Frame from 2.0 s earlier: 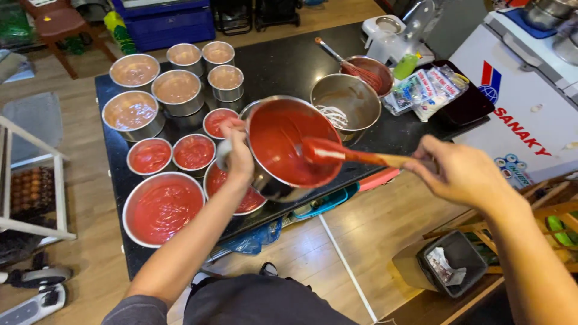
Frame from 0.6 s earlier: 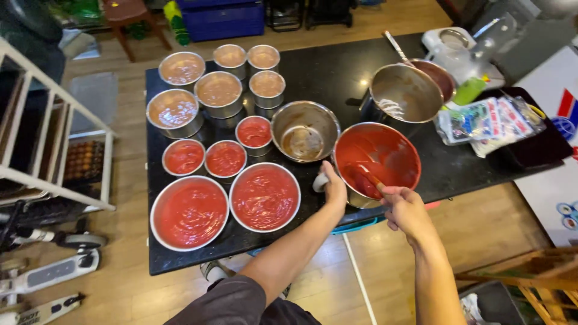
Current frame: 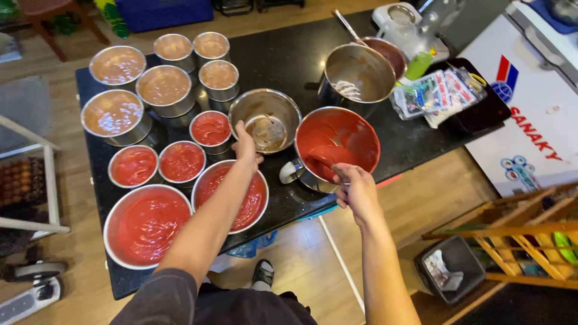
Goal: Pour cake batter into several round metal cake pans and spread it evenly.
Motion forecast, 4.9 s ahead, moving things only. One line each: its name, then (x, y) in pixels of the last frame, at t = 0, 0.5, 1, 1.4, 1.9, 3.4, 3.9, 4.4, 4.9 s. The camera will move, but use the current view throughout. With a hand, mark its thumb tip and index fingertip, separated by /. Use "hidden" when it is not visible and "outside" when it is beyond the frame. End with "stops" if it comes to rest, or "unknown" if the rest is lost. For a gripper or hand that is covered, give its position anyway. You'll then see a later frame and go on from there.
steel mixer bowl with handle and red batter: (335, 149) (335, 149) (335, 149) (335, 149) (335, 149) (408, 147) (364, 139) (277, 97) (277, 97)
red spatula with wooden handle: (336, 168) (327, 147) (333, 147) (333, 147) (333, 147) (440, 150) (347, 139) (245, 88) hidden
empty steel bowl with brown smears: (265, 122) (284, 78) stops
left hand: (242, 120)/(243, 140) (266, 110)/(265, 120) (176, 121)/(192, 129) (117, 155)/(135, 161) (289, 202)/(288, 185) (343, 176)/(353, 130) (320, 181)/(314, 135) (55, 93)/(68, 87) outside/(17, 48)
right hand: (346, 170)/(336, 167) (331, 155)/(326, 156) (227, 155)/(242, 139) (167, 207)/(174, 198) (332, 170)/(356, 168) (433, 173)/(442, 165) (329, 137)/(348, 147) (117, 101)/(135, 102) (71, 73)/(78, 80)

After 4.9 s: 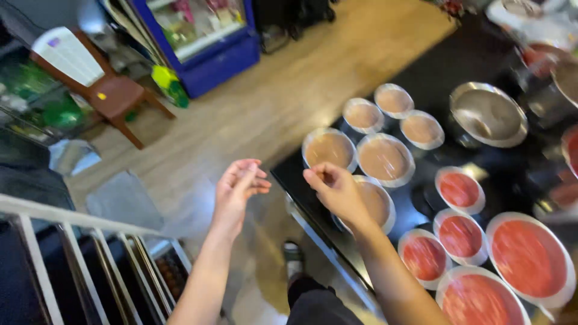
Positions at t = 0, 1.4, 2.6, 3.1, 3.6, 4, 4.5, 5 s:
round metal cake pan: hidden outside outside outside outside outside outside (316, 59)
flat metal pan base disc: hidden hidden outside outside outside outside outside (309, 48)
left hand: (251, 167)/(256, 163) outside outside unknown
right hand: (308, 174)/(308, 177) outside outside outside outside outside (172, 2)/(193, 21) (313, 89)/(315, 105)

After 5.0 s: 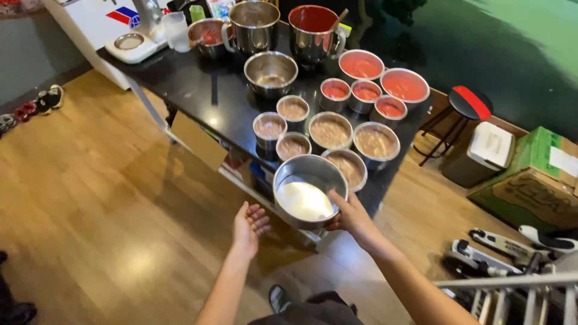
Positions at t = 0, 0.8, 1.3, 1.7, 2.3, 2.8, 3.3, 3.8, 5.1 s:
steel mixer bowl with handle and red batter: (313, 32) (313, 32) (313, 32) (313, 32) (313, 32) (309, 20) (295, 25) (296, 32) outside
red spatula with wooden handle: (339, 20) (339, 20) (339, 20) (339, 20) (339, 20) (339, 20) (310, 50) (304, 62) (279, 14)
empty steel bowl with brown smears: (271, 73) (270, 57) (195, 63) (181, 53) stops
round metal cake pan: (310, 191) (292, 56) (256, 70) (260, 91) stops
flat metal pan base disc: (305, 199) (286, 60) (254, 74) (259, 97) stops
left hand: (245, 204)/(258, 208) (248, 63)/(255, 73) (166, 55)/(178, 64) (191, 68)/(195, 75) (359, 44)/(348, 39) (296, 51)/(291, 41) (263, 43)/(260, 49) (279, 34)/(290, 37) outside
right hand: (333, 193)/(331, 194) (306, 71)/(310, 75) (266, 83)/(269, 93) (266, 107)/(277, 111) (290, 103)/(299, 106) (305, 36)/(325, 30) (306, 25)/(313, 28) (310, 41)/(317, 40) outside

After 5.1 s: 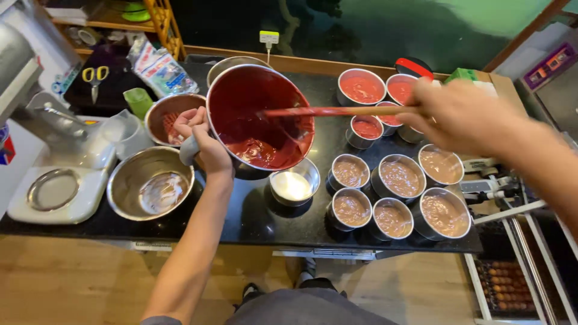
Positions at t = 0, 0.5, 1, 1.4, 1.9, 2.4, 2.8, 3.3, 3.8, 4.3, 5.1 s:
steel mixer bowl with handle and red batter: (260, 119) (250, 132) (323, 108) (296, 109) (322, 104) (336, 100) (347, 101) (366, 104) (387, 103) (392, 103) (382, 104)
red spatula with wooden handle: (339, 111) (316, 141) (313, 115) (355, 104) (296, 106) (265, 130) (285, 137) (304, 117) (324, 97) (335, 93) (324, 114)
left hand: (201, 119)/(195, 112) (176, 131)/(169, 128) (233, 112)/(225, 109) (208, 114)/(200, 107) (231, 106)/(219, 86) (238, 104)/(225, 88) (250, 106)/(238, 84) (280, 111)/(273, 84) (300, 114)/(292, 94) (292, 117)/(281, 97) (297, 124)/(283, 104)
right hand: (402, 123)/(416, 107) (371, 146)/(378, 136) (386, 121)/(386, 114) (442, 101)/(434, 93) (331, 89)/(331, 80) (307, 118)/(306, 110) (342, 114)/(334, 109) (340, 117)/(339, 114) (352, 107)/(357, 105) (365, 100)/(373, 100) (357, 124)/(368, 124)

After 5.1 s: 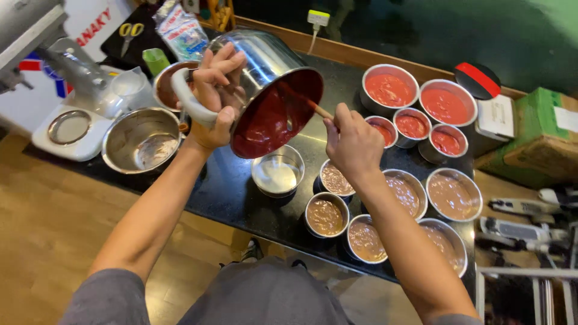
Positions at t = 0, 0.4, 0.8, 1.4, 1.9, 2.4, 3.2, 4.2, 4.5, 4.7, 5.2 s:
steel mixer bowl with handle and red batter: (266, 95) (259, 103) (252, 105) (233, 96) (235, 106) (242, 111) (248, 107) (261, 94) (258, 94) (258, 95) (253, 93)
red spatula with wooden handle: (312, 106) (301, 114) (296, 126) (342, 156) (311, 148) (300, 125) (319, 119) (309, 153) (302, 157) (318, 125) (304, 157)
left hand: (231, 105)/(222, 81) (216, 102)/(205, 76) (209, 97)/(194, 81) (183, 93)/(172, 77) (187, 103)/(174, 89) (197, 104)/(188, 78) (213, 113)/(208, 89) (241, 136)/(241, 128) stops
right hand: (325, 122)/(338, 124) (329, 148)/(341, 152) (325, 164)/(338, 163) (373, 177)/(385, 172) (347, 175)/(363, 173) (331, 157)/(350, 155) (338, 140)/(353, 144) (334, 173)/(342, 176) (334, 171)/(347, 173) (325, 136)/(336, 143) (328, 166)/(339, 167)

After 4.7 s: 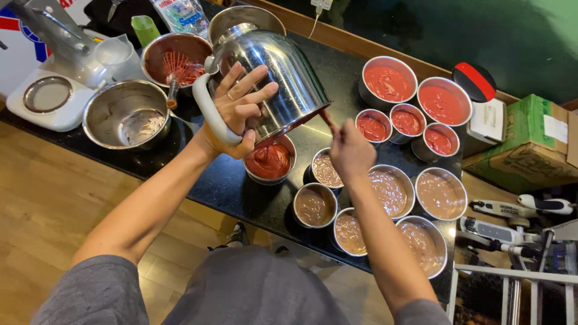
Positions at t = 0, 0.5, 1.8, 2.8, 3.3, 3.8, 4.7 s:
steel mixer bowl with handle and red batter: (272, 84) (266, 81) (269, 70) (255, 84) (244, 92) (241, 85) (256, 97)
red spatula with wooden handle: (326, 118) (307, 150) (299, 157) (305, 136) (326, 153) (287, 158) (305, 159)
left hand: (253, 124)/(252, 114) (250, 125)/(249, 114) (248, 105)/(241, 91) (246, 93)/(241, 64) (219, 82)/(204, 58) (237, 96)/(227, 58) (246, 106)/(247, 69)
right hand: (331, 130)/(342, 138) (331, 160)/(341, 162) (325, 169)/(339, 169) (336, 159)/(352, 164) (354, 167)/(367, 169) (318, 166)/(328, 172) (328, 166)/(343, 167)

